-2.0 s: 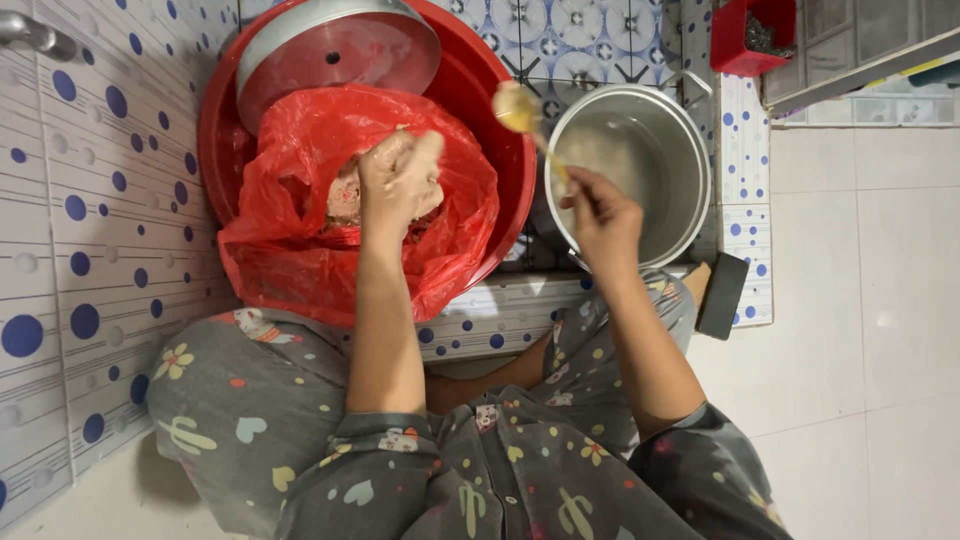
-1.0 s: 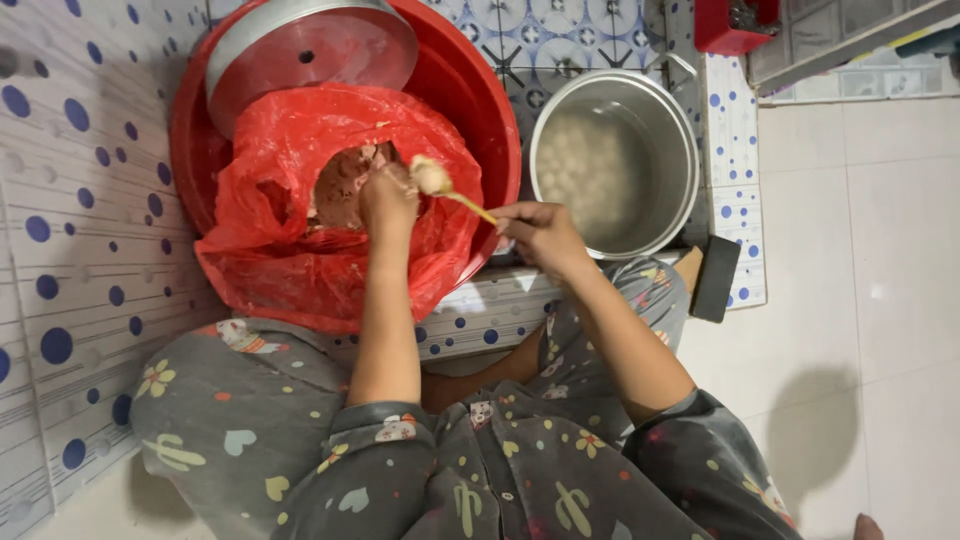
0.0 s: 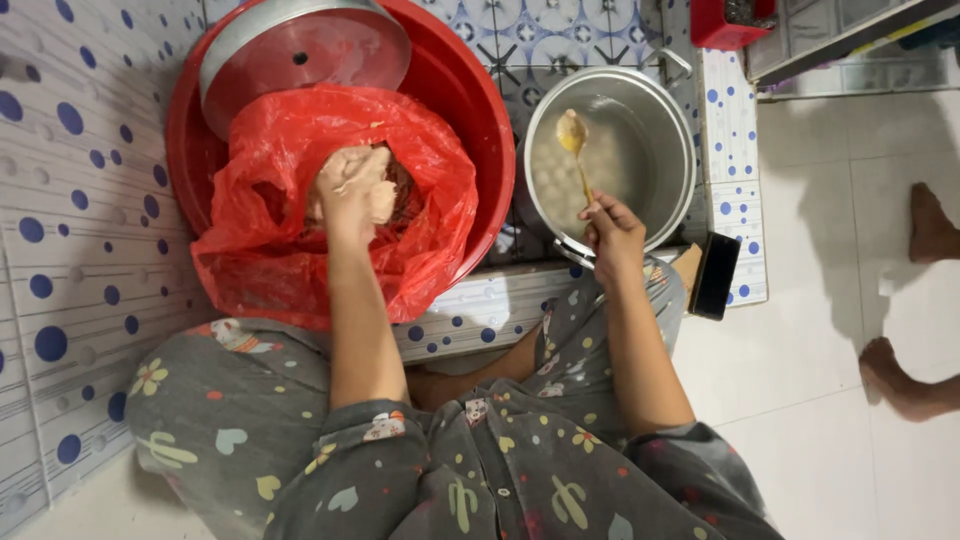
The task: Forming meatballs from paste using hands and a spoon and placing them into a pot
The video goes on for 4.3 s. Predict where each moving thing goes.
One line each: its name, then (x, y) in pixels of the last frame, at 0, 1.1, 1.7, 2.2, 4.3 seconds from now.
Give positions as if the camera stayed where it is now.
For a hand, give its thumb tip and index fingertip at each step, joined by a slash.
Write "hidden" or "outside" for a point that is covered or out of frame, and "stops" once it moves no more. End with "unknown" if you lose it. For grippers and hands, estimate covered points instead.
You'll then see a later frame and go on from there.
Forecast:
gold spoon: (578, 156) (546, 171) (546, 174) (535, 166) (619, 149)
left hand: (385, 153)/(374, 156) (385, 126)/(391, 156) (395, 131)/(397, 147) (413, 148)/(401, 157) (357, 150)/(350, 150)
right hand: (592, 205)/(590, 195) (561, 220)/(560, 205) (561, 222)/(559, 206) (555, 219)/(553, 202) (623, 191)/(622, 181)

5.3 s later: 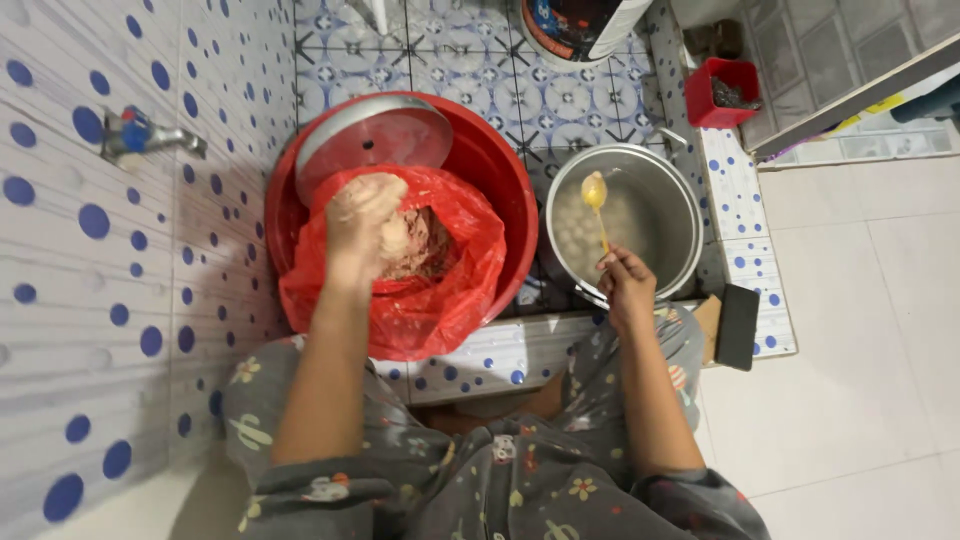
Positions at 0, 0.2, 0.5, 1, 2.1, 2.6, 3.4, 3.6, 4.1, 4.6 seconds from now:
gold spoon: (598, 213) (561, 217) (537, 223) (536, 219) (471, 241) (594, 243) (486, 254) (479, 272) (493, 279) (505, 266)
pale meatball: hidden (369, 188) (383, 192) (408, 198) (449, 227) (580, 231) hidden hidden hidden hidden
left hand: (401, 186)/(390, 184) (422, 189)/(402, 192) (420, 180)/(419, 193) (451, 206)/(433, 215) (446, 246)/(440, 239) (450, 243)/(442, 242) (485, 223)/(471, 218) (450, 204)/(432, 198) (428, 178)/(431, 200) (454, 197)/(435, 204)
right hand: (608, 256)/(608, 244) (574, 264)/(574, 249) (556, 267)/(553, 253) (557, 264)/(554, 249) (507, 268)/(496, 261) (610, 262)/(606, 254) (516, 273)/(505, 268) (515, 295)/(507, 291) (527, 304)/(519, 297) (537, 297)/(529, 289)

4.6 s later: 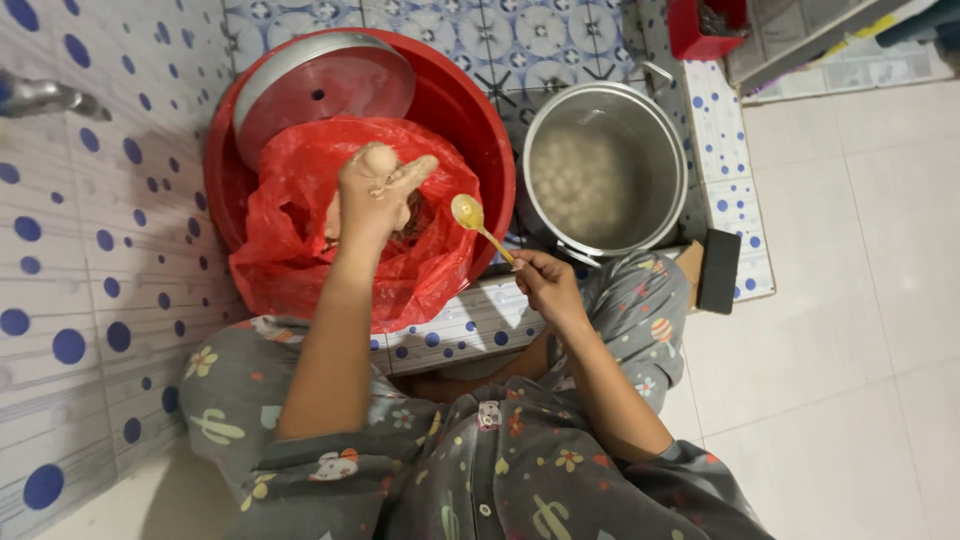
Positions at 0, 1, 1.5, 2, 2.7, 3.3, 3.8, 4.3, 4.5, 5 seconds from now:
gold spoon: (483, 231) (491, 180) (430, 179) (533, 191) (457, 247) (463, 262) (487, 241) (485, 235) (487, 231) (492, 196)
pale meatball: (379, 159) (390, 168) (396, 173) (509, 168) hidden hidden hidden hidden hidden hidden
left hand: (421, 158)/(401, 168) (440, 175)/(422, 159) (439, 193)/(424, 178) (409, 203)/(400, 197) (423, 152)/(415, 180) (408, 165)/(394, 166) (364, 137)/(359, 134) (351, 133)/(365, 159) (398, 149)/(391, 153) (414, 155)/(414, 164)
right hand: (518, 262)/(510, 254) (530, 227)/(516, 212) (482, 219)/(462, 205) (561, 218)/(553, 211) (499, 269)/(486, 259) (509, 273)/(495, 268) (527, 268)/(516, 258) (525, 258)/(514, 252) (526, 260)/(517, 252) (532, 234)/(521, 223)

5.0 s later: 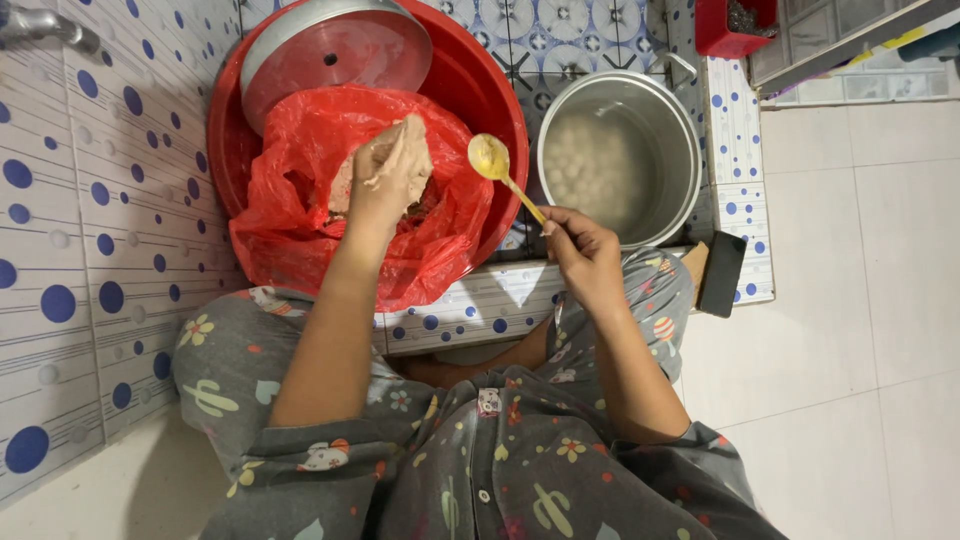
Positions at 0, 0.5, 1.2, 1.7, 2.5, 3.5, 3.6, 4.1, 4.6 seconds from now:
gold spoon: (509, 181) (469, 154) (541, 182) (577, 155) (561, 172) (585, 188) (591, 179) (617, 181) (648, 183)
pale meatball: hidden (417, 159) (519, 157) hidden hidden hidden hidden hidden hidden
left hand: (431, 133)/(430, 142) (458, 175)/(438, 178) (435, 195)/(426, 190) (456, 171)/(440, 179) (413, 138)/(402, 138) (420, 143)/(426, 170) (415, 137)/(423, 167) (396, 173)/(383, 172) (409, 175)/(399, 165)
right hand: (546, 224)/(536, 212) (524, 211)/(505, 192) (566, 213)/(562, 220) (595, 205)/(586, 188) (600, 210)/(586, 195) (609, 204)/(600, 200) (616, 196)/(610, 194) (637, 194)/(635, 196) (655, 217)/(652, 206)

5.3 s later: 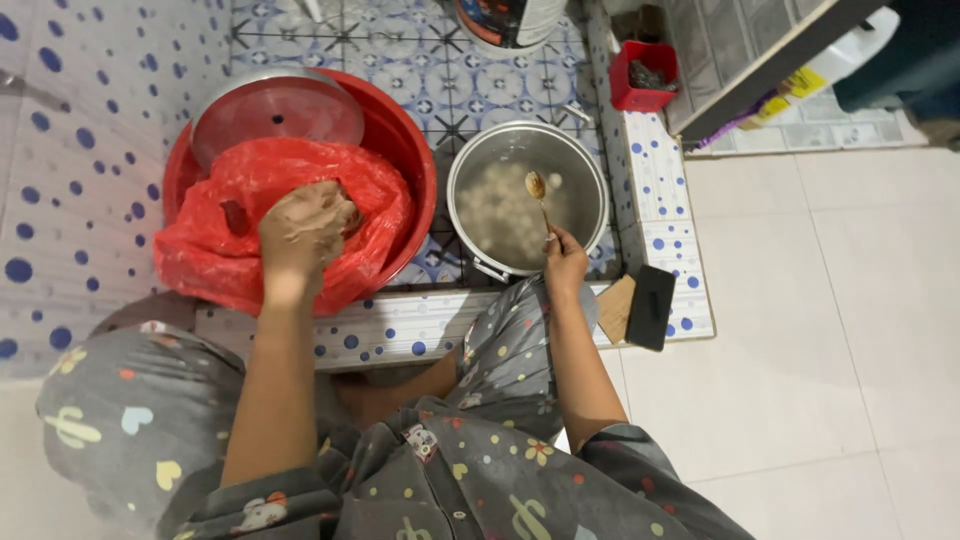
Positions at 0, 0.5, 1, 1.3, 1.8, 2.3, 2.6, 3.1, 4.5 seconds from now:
gold spoon: (542, 204) (539, 202) (572, 197) (516, 240) (454, 311) (398, 247) (416, 236) (417, 222) (506, 224)
red plastic basin: (298, 183) (298, 183) (298, 183) (298, 183) (298, 183) (311, 194) (319, 193) (326, 186) (312, 174)
red plastic bag of meat paste: (285, 224) (285, 224) (285, 224) (285, 224) (285, 224) (285, 224) (302, 223) (312, 217) (316, 217)
pale meatball: hidden hidden (283, 235) (283, 243) (283, 255) (284, 266) (289, 251) (298, 223) (492, 216)
left hand: (344, 205)/(330, 196) (316, 208)/(319, 217) (326, 237)/(315, 246) (332, 272)/(302, 266) (270, 338)/(279, 336) (323, 263)/(301, 269) (299, 242)/(292, 237) (311, 211)/(311, 224) (369, 246)/(360, 253)
right hand: (553, 235)/(551, 225) (553, 233)/(550, 224) (570, 234)/(567, 227) (497, 275)/(503, 283) (437, 354)/(451, 358) (360, 289)/(380, 289) (383, 280)/(403, 277) (427, 251)/(427, 262) (522, 246)/(516, 235)

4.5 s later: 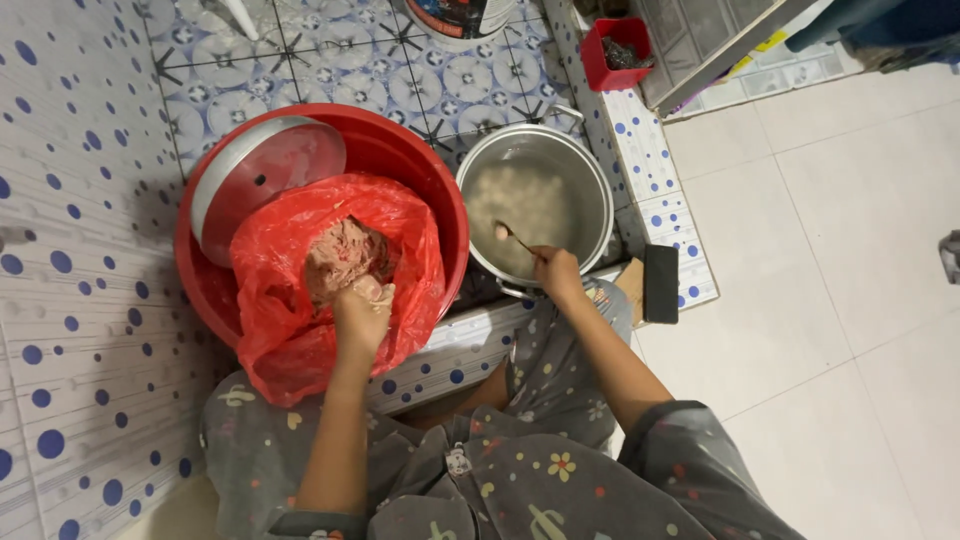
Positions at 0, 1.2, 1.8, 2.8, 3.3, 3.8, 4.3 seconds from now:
gold spoon: (518, 239) (397, 335) (455, 272) (454, 279) (457, 279) (429, 302) (437, 318)
pale meatball: hidden hidden (371, 306) (380, 309) (384, 311) (402, 311) (410, 306)
left hand: (390, 293)/(383, 302) (311, 284)/(345, 297) (399, 299)/(386, 300) (405, 307)/(401, 306) (420, 309)/(401, 319) (430, 309)/(417, 297) (417, 312)/(409, 308)
right hand: (538, 258)/(529, 247) (447, 346)/(428, 340) (490, 301)/(477, 287) (491, 306)/(481, 293) (495, 308)/(485, 293) (482, 339)/(458, 324) (487, 332)/(471, 324)

